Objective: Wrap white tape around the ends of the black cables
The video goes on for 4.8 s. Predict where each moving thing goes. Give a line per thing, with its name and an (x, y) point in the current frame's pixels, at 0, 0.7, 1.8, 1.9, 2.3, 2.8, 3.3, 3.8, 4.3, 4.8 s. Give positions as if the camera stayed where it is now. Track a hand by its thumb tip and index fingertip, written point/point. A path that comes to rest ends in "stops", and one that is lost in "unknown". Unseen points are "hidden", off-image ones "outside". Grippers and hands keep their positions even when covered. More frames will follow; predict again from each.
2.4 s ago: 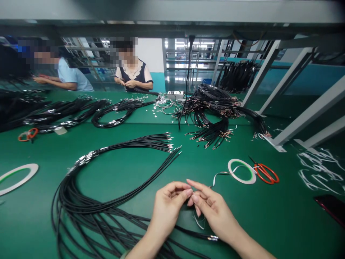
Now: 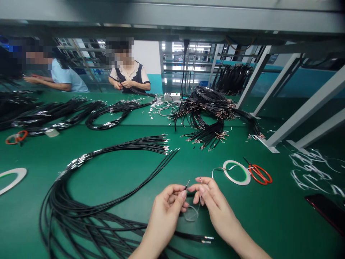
white tape strip: (200, 194) (194, 204) (190, 197) (190, 198) (191, 198) (191, 199) (191, 198) (191, 198) (190, 201) (192, 202)
left hand: (188, 192)/(186, 190) (186, 193)/(181, 185) (185, 198)/(187, 190) (186, 199)/(185, 189) (186, 200)/(190, 192) (186, 200)/(193, 189) (186, 202)/(191, 190) (188, 198)/(191, 191) (189, 190)/(189, 194) (186, 189)/(188, 189)
right hand: (202, 186)/(196, 182) (195, 207)/(189, 204) (195, 199)/(190, 202) (193, 198)/(189, 202) (194, 197)/(191, 202) (194, 196)/(192, 203) (194, 196)/(191, 203) (193, 195)/(191, 201) (190, 198)/(188, 204) (191, 194)/(187, 188)

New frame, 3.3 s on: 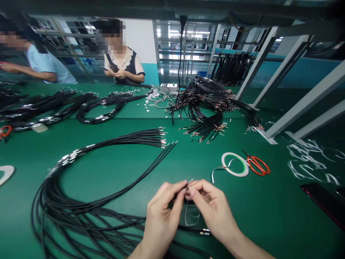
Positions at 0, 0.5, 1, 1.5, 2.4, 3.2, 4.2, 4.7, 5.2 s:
white tape strip: (189, 193) (189, 193) (187, 196) (190, 196) (190, 200) stops
left hand: (184, 196)/(189, 184) (185, 193)/(189, 185) (187, 184)/(187, 188) (183, 183)/(186, 183) (181, 191)/(180, 184) (182, 194)/(190, 186) (182, 193)/(188, 185) (181, 193)/(189, 185) (181, 193)/(187, 186)
right hand: (192, 190)/(189, 197) (191, 189)/(188, 195) (188, 192)/(186, 199) (189, 188)/(185, 182) (186, 188)/(186, 193) stops

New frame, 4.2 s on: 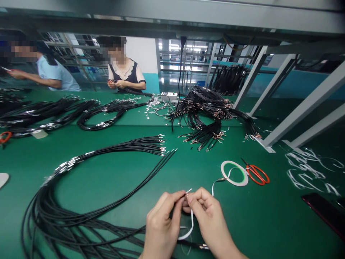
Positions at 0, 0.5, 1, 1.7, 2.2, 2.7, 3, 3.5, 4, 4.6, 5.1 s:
black cable: (185, 194) (185, 194) (185, 194) (186, 194) (186, 202) (184, 201) (184, 199) (188, 197) (189, 197) (187, 198) (185, 198)
white tape strip: (191, 210) (191, 210) (191, 210) (191, 210) (191, 215) (191, 221) (193, 219) (195, 217) (196, 217) (193, 216) (190, 215)
left hand: (182, 204)/(187, 194) (181, 204)/(189, 194) (181, 203)/(187, 196) (180, 204)/(189, 193) (185, 207)/(193, 201) (180, 208)/(189, 199) (182, 205)/(185, 195) (185, 206)/(189, 199) (184, 208)/(192, 196) (186, 202)/(189, 196) (187, 196)/(188, 200)

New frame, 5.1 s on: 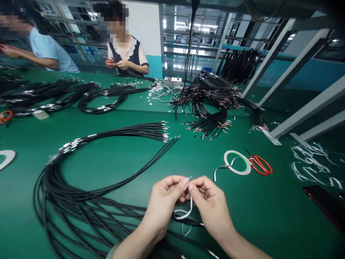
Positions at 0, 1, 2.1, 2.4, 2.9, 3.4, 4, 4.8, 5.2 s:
left hand: (189, 180)/(190, 184) (187, 180)/(186, 184) (187, 178)/(187, 186) (189, 179)/(189, 180) (189, 177)/(187, 184) (189, 184)/(185, 180) (187, 181)/(186, 185) (185, 181)/(187, 190) (185, 179)/(185, 193)
right hand: (189, 185)/(189, 191) (190, 183)/(188, 186) (190, 183)/(186, 183) (190, 183)/(186, 184) (188, 185)/(185, 188) (190, 183)/(188, 186) (190, 183)/(189, 187) (190, 182)/(188, 180) (188, 183)/(185, 183)

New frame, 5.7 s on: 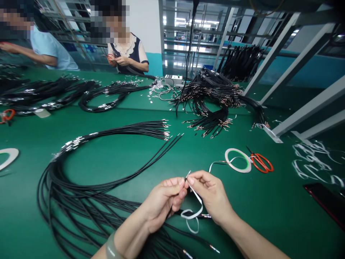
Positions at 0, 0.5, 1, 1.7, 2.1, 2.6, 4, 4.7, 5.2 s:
black cable: (185, 179) (188, 179) (187, 180) (188, 182) (185, 180) (192, 205) stops
black cable: hidden hidden hidden hidden hidden (165, 143) (193, 178) (184, 172) (181, 171)
white tape strip: (196, 195) (201, 184) (199, 188) (197, 180) (211, 174) (225, 165) (205, 173) (191, 184) (190, 177)
left hand: (189, 184)/(187, 189) (191, 181)/(192, 187) (188, 184)/(190, 185) (189, 180)/(186, 186) (186, 184)/(183, 189) (155, 158)/(153, 159) (195, 177)/(195, 191) (196, 177)/(190, 175) (196, 178)/(188, 171)
right hand: (190, 179)/(187, 182) (201, 168)/(197, 171) (197, 173)/(195, 172) (191, 184)/(198, 170) (214, 162)/(212, 160) (225, 157)/(228, 153) (199, 172)/(202, 163) (200, 179)/(189, 173) (198, 174)/(191, 160)

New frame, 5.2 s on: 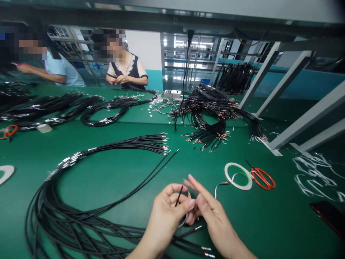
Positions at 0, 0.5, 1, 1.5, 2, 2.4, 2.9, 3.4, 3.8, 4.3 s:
black cable: (181, 191) (179, 188) (178, 187) (188, 188) (191, 194) (194, 195) (194, 193) (190, 193) stops
white tape strip: (190, 197) (193, 198) (191, 201) (194, 200) (194, 203) stops
left hand: (195, 199)/(188, 190) (192, 196)/(189, 189) (192, 195)/(189, 195) (189, 196)/(192, 190) (188, 203)/(192, 194) (189, 206)/(197, 197) (189, 203)/(196, 192) (191, 196)/(193, 191) (187, 199)/(193, 192) (186, 200)/(189, 190)
right hand: (198, 195)/(190, 178) (193, 204)/(190, 189) (192, 199)/(189, 196) (200, 194)/(198, 195) (196, 197)/(196, 202) (198, 196)/(197, 201) (197, 194)/(196, 199) stops

